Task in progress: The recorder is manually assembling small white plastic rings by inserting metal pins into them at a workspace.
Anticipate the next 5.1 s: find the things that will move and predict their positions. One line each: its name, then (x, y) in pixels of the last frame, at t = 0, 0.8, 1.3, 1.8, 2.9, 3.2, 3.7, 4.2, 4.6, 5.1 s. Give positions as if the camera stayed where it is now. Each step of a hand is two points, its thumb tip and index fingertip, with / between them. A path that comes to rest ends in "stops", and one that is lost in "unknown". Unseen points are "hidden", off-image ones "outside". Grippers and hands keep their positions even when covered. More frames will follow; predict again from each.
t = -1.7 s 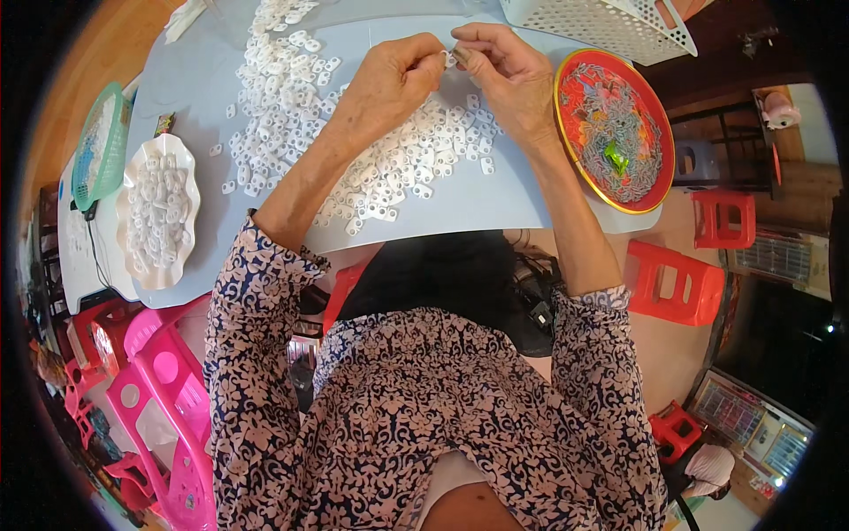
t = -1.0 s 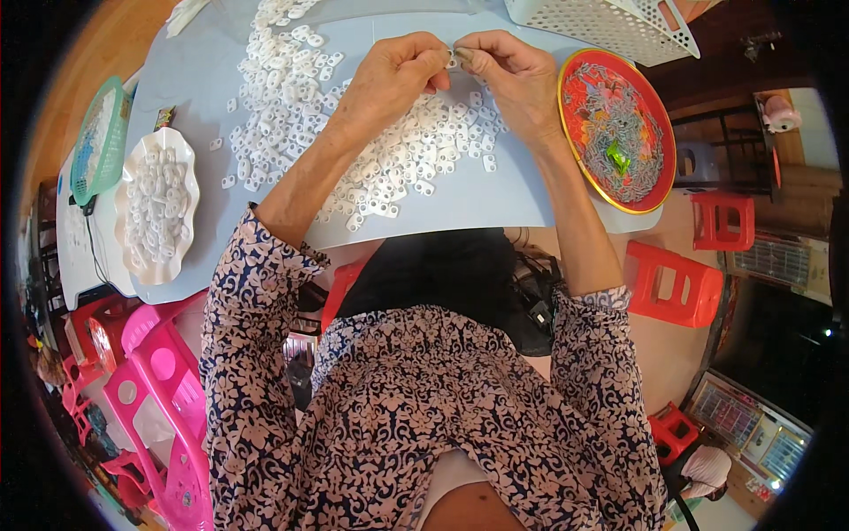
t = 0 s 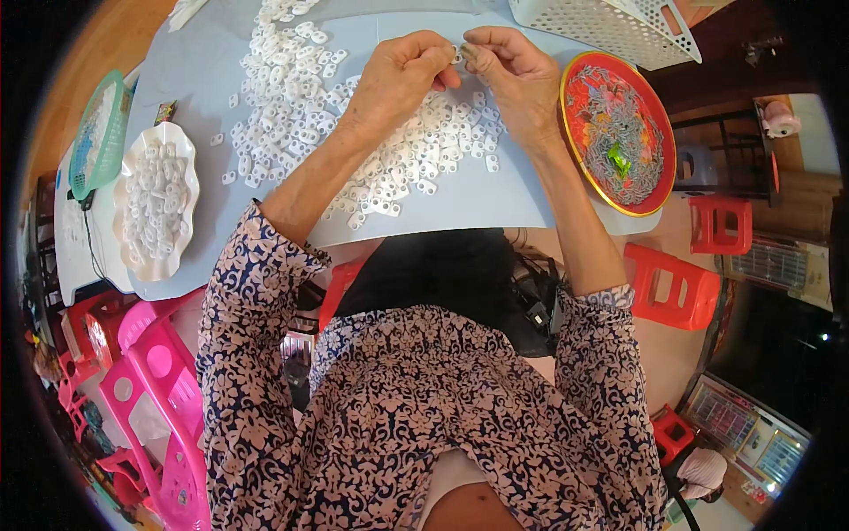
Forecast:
left hand: (446, 51)/(457, 64) (446, 49)/(460, 64) (449, 47)/(459, 62) (458, 60)/(464, 74) (456, 70)/(455, 83) (452, 60)/(456, 77) (454, 60)/(459, 77) (450, 52)/(455, 63) stops
right hand: (470, 52)/(467, 40) (469, 47)/(469, 28) (475, 49)/(469, 38) (477, 52)/(470, 48) (471, 53)/(464, 44) (476, 44)/(465, 42) (473, 53)/(467, 44) (488, 43)/(488, 29) (476, 47)/(479, 33) (471, 55)/(469, 33)

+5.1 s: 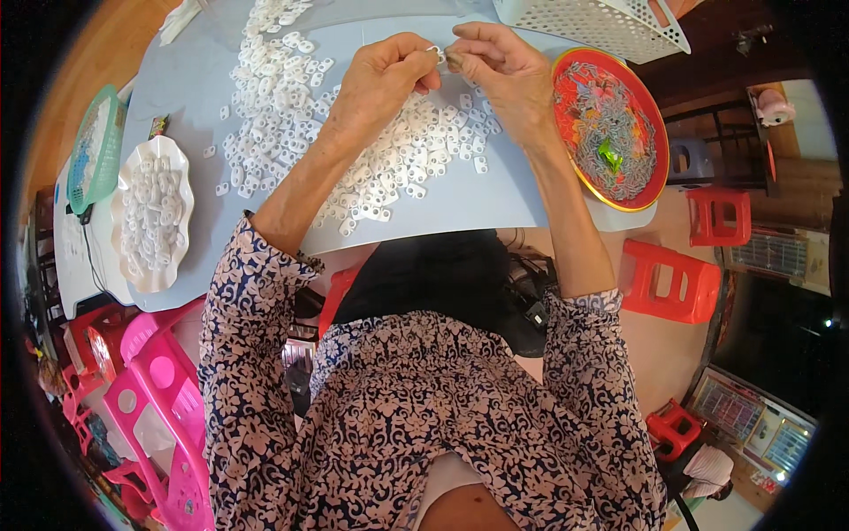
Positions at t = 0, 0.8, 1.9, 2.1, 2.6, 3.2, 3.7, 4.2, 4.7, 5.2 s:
small white plastic ring piece: (436, 54) hidden (446, 60) (447, 62) (451, 62) (453, 64) (453, 62) (452, 63) (456, 70) (451, 60)
right hand: (459, 59)/(457, 37) (463, 52)/(454, 51) (462, 55)/(453, 45) (463, 57)/(451, 46) (469, 58)/(454, 46) (468, 58)/(452, 51) (468, 59)/(449, 51) (463, 57)/(442, 50) (470, 55)/(446, 47) (464, 50)/(449, 53)

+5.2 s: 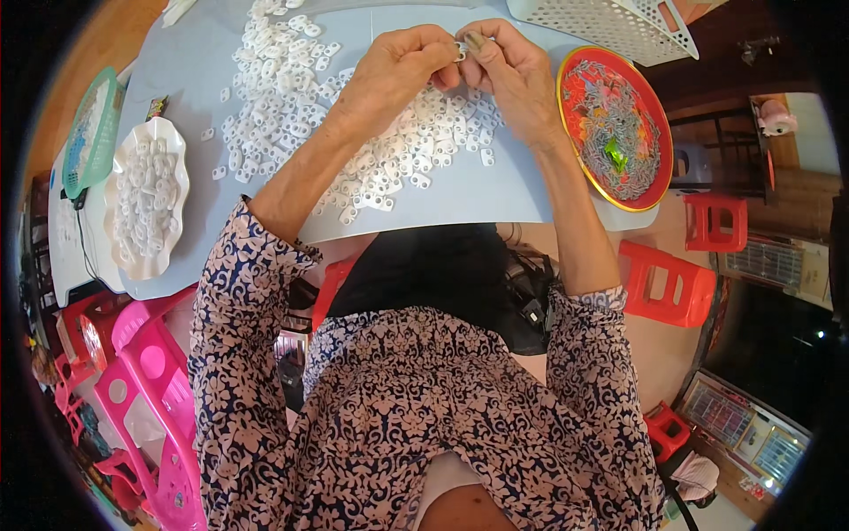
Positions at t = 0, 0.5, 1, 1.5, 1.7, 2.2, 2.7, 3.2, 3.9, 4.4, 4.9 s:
small white plastic ring piece: (460, 50) (454, 44) (457, 46) (456, 42) (458, 46) (455, 48) (458, 44) (462, 46) (456, 36) (459, 39) (477, 33)
left hand: (453, 53)/(458, 70) (445, 44)/(453, 61) (456, 51)/(460, 63) (452, 48)/(462, 55) (454, 51)/(464, 58) (449, 58)/(451, 68) (453, 51)/(460, 66) (457, 53)/(464, 66) (451, 38)/(465, 47) (436, 36)/(448, 52) (426, 23)/(436, 39)
right hand: (475, 41)/(458, 43) (469, 46)/(456, 44) (472, 44)/(464, 50) (478, 39)/(465, 45) (477, 43)/(465, 47) (468, 44)/(463, 55) (474, 43)/(464, 46) (473, 44)/(467, 49) (469, 46)/(462, 39) (467, 42)/(465, 39) (485, 34)/(479, 31)

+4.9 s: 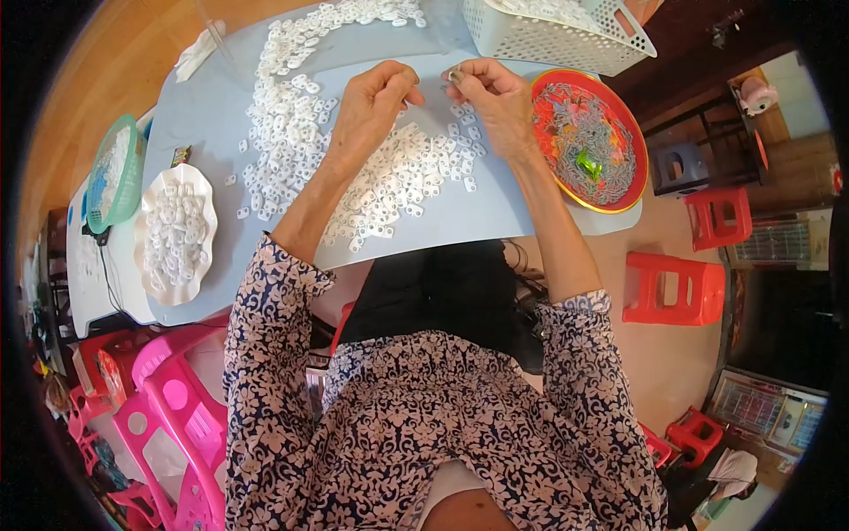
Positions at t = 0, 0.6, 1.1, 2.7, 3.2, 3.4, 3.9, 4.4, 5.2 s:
small white plastic ring piece: (452, 76) (468, 69) (481, 61) (478, 82) (492, 153) (502, 165) (515, 164) (518, 167) (525, 172)
left hand: (408, 73)/(419, 86) (404, 69)/(414, 74) (401, 115)/(403, 110) (379, 105)/(388, 89) (466, 108)/(472, 102) (466, 120)/(474, 113) (464, 136)/(474, 126) (464, 102)/(470, 94) (496, 53)/(497, 49)
right hand: (459, 75)/(454, 74) (467, 70)/(463, 69) (482, 62)/(479, 61) (480, 85)/(477, 83) (490, 161)/(488, 149) (497, 172)/(497, 159) (509, 170)/(508, 159) (513, 173)/(512, 165) (519, 177)/(522, 171)

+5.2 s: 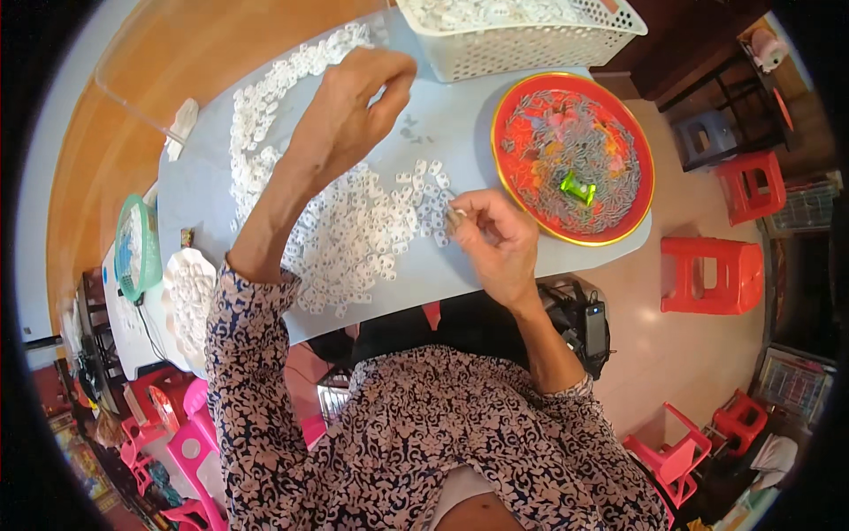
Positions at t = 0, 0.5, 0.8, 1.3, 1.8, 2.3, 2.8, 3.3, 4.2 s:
small white plastic ring piece: (459, 214) (465, 213) (464, 213) (467, 213) (470, 212) (472, 217) (473, 216) (470, 218) (438, 189)
left hand: (403, 83)/(404, 76) (414, 154)/(406, 155) (414, 130)/(408, 132) (416, 155)/(410, 155) (433, 136)/(432, 132) (411, 181)/(417, 168) (422, 177)/(424, 164) (429, 179)/(428, 171) (408, 182)/(414, 184)
right hand: (452, 221)/(456, 213) (458, 219)/(459, 210) (458, 218)/(459, 211) (460, 220)/(462, 209) (464, 221)/(464, 212) (465, 222)/(468, 212) (467, 223)/(468, 215) (466, 224)/(466, 215) (438, 197)/(432, 190)

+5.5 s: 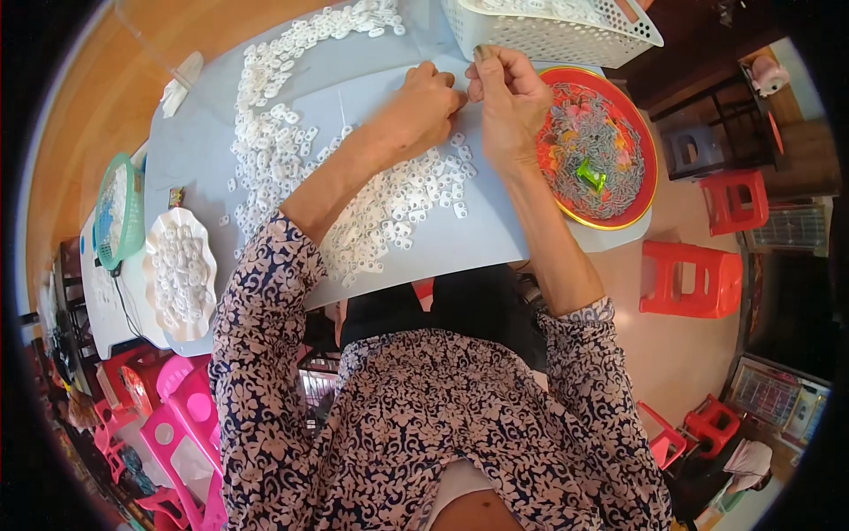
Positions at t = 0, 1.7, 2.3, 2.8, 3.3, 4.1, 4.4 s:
small white plastic ring piece: (479, 53) (412, 92) (419, 87) (414, 87) (422, 78) stops
left hand: (447, 120)/(453, 112) (390, 108)/(396, 90) (270, 88)/(270, 95) (311, 124)/(307, 126) (320, 115)/(321, 109) (375, 112)/(373, 108) (279, 96)/(282, 98)
right hand: (481, 53)/(475, 57) (417, 87)/(413, 93) (422, 83)/(414, 87) (415, 82)/(412, 87) (423, 75)/(417, 81) (433, 74)/(428, 79) (430, 77)/(424, 82)

